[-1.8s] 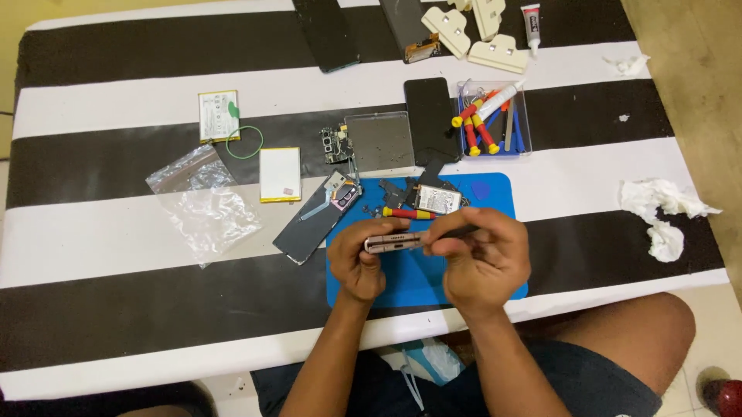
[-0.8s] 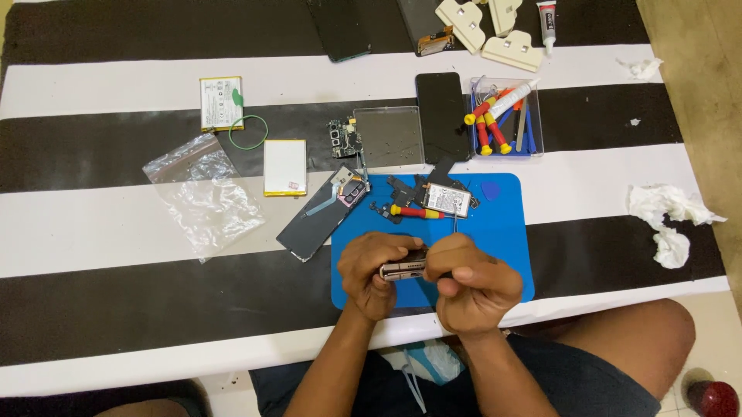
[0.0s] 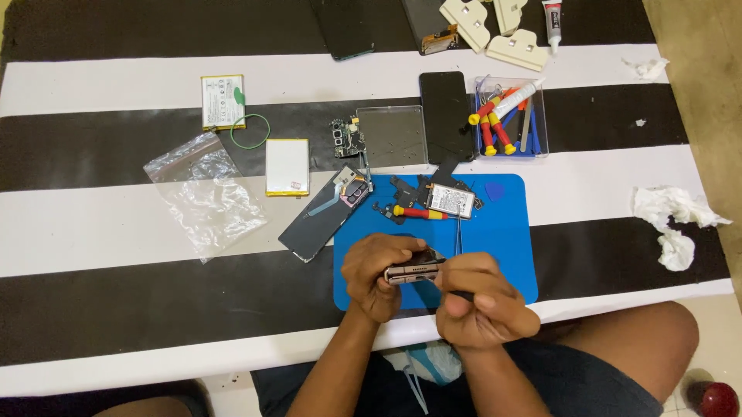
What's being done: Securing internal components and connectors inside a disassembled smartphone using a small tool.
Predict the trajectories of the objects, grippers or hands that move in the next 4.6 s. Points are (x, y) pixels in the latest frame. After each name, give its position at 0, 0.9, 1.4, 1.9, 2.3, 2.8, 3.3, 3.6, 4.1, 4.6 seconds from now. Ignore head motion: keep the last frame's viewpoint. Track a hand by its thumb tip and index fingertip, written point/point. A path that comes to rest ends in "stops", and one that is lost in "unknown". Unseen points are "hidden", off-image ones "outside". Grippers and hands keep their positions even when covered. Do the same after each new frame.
pink smartphone frame: (412, 273) (408, 271) (407, 266) (404, 262) (402, 262) (403, 258) (400, 257) (404, 250) stops
metal tweezers: (457, 293) (451, 292) (446, 280) hidden hidden hidden hidden hidden hidden hidden
left hand: (387, 280)/(408, 256) (385, 280)/(407, 254) (415, 274)/(411, 249) (416, 261)/(411, 250) (413, 259)/(412, 247) (416, 254)/(409, 242) (414, 248)/(409, 242) (414, 244)/(406, 236) stops
right hand: (450, 305)/(484, 300) (445, 302)/(472, 299) (440, 286)/(454, 290) (431, 278)/(440, 286) (430, 272)/(436, 278) (431, 274)/(442, 273) (430, 263)/(434, 265) (433, 276)/(446, 271) (420, 265)/(436, 266) (424, 257)/(435, 257)

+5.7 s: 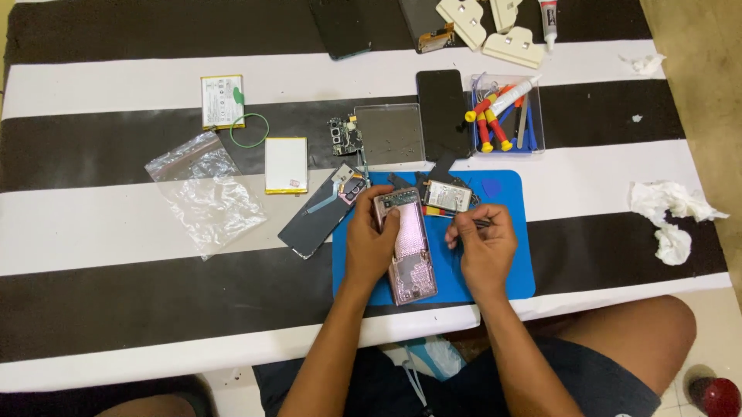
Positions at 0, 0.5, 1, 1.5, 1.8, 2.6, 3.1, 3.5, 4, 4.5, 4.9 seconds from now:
metal tweezers: (473, 221) (444, 210) (433, 207) (432, 208) (432, 207) (433, 207) (432, 204) stops
right hand: (464, 213)/(475, 216) (445, 211)/(439, 210) (441, 203)/(426, 203) (438, 201)/(423, 203) (443, 201)/(426, 204) (447, 200)/(424, 202) (451, 199)/(428, 198) (440, 200)/(428, 200) (434, 198)/(423, 203) (432, 195)/(423, 203) (436, 196)/(431, 197)

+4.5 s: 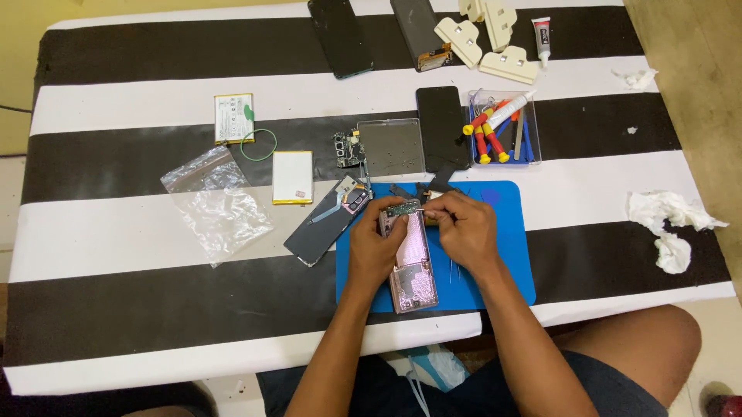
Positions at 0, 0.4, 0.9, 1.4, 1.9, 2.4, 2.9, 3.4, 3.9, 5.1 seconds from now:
metal tweezers: (429, 211) (431, 208) (431, 208) (433, 210) (432, 209) (432, 210) (432, 210) (434, 210) (444, 205) (438, 217)
right hand: (431, 204)/(422, 211) (434, 204)/(429, 206) (419, 209)/(415, 196) (417, 210)/(416, 197) (419, 211)/(417, 199) (418, 216)/(419, 201) (418, 219)/(420, 204) (421, 222)/(422, 208) (435, 209)/(426, 197) (442, 211)/(437, 215)

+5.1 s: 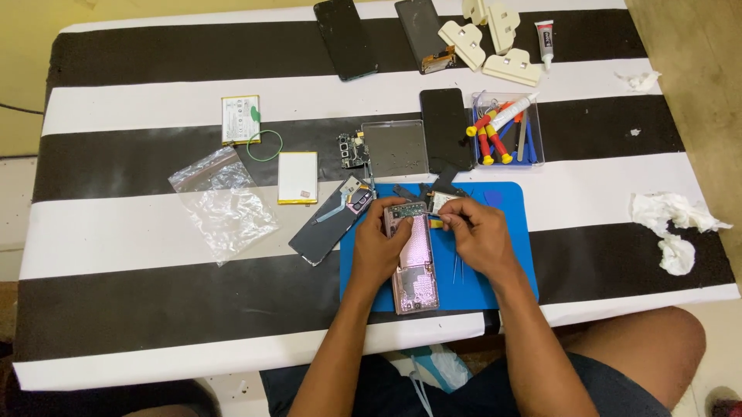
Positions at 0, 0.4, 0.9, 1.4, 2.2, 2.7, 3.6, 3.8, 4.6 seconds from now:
metal tweezers: (441, 218) (440, 216) (439, 216) (441, 217) (424, 233) (422, 230) (416, 224) (416, 224) (405, 224)
left hand: (408, 222)/(403, 203) (407, 221)/(402, 203) (407, 221)/(402, 203) (408, 220)/(404, 203) (397, 223)/(400, 203) (394, 222)/(396, 200) (392, 221)/(391, 194) (391, 221)/(391, 195) (394, 223)/(397, 198)
right hand: (445, 212)/(440, 216) (445, 211)/(439, 217) (444, 210)/(437, 215) (450, 211)/(444, 214) (429, 233)/(426, 231) (430, 230)/(427, 227) (417, 221)/(422, 223) (419, 224)/(423, 225) (406, 229)/(413, 235)

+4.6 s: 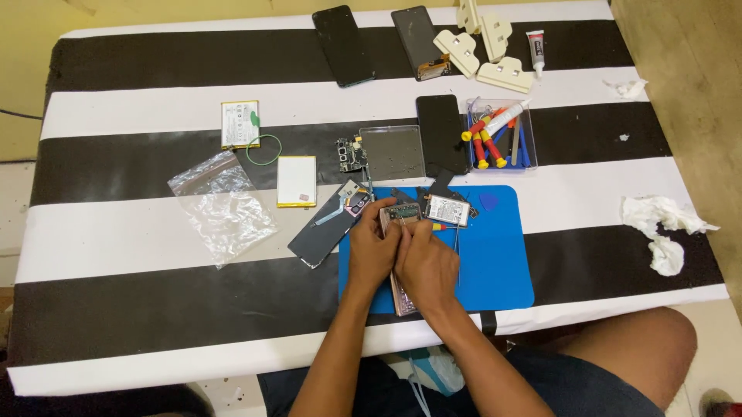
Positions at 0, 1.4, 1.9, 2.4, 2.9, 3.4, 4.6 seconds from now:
small green circuit board: (403, 213) (406, 213) (406, 217) (430, 213) (440, 225) (459, 224) (485, 231)
right hand: (404, 232)/(412, 238) (416, 223)/(416, 208) (418, 226)/(416, 213) (442, 217)/(438, 208) (439, 231)/(445, 215) (452, 229)/(457, 213) outside

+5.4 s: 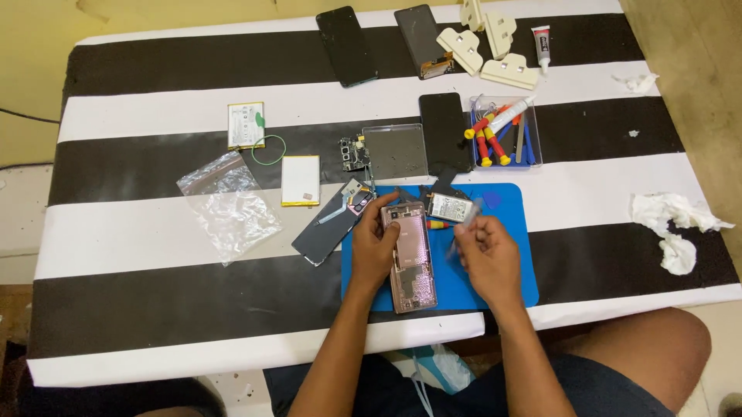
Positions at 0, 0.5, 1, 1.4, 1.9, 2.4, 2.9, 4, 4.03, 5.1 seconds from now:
metal tweezers: (465, 228) (468, 234) (451, 237) (439, 238) (451, 241) (450, 207) (442, 209) (463, 207) (473, 206) (474, 245)
left hand: (394, 225)/(398, 189) (396, 223)/(399, 188) (394, 228)/(398, 196) (395, 229)/(400, 199) (397, 231)/(402, 202) (398, 236)/(400, 199) (398, 237)/(397, 198) (398, 239)/(401, 205) (398, 238)/(400, 205) (400, 231)/(402, 199)
right hand: (461, 226)/(463, 234) (464, 224)/(468, 235) (448, 228)/(448, 239) (430, 224)/(427, 235) (441, 225)/(440, 240) (439, 201)/(439, 207) (434, 201)/(433, 208) (453, 199)/(457, 203) (468, 200)/(471, 205) (462, 244)/(461, 244)

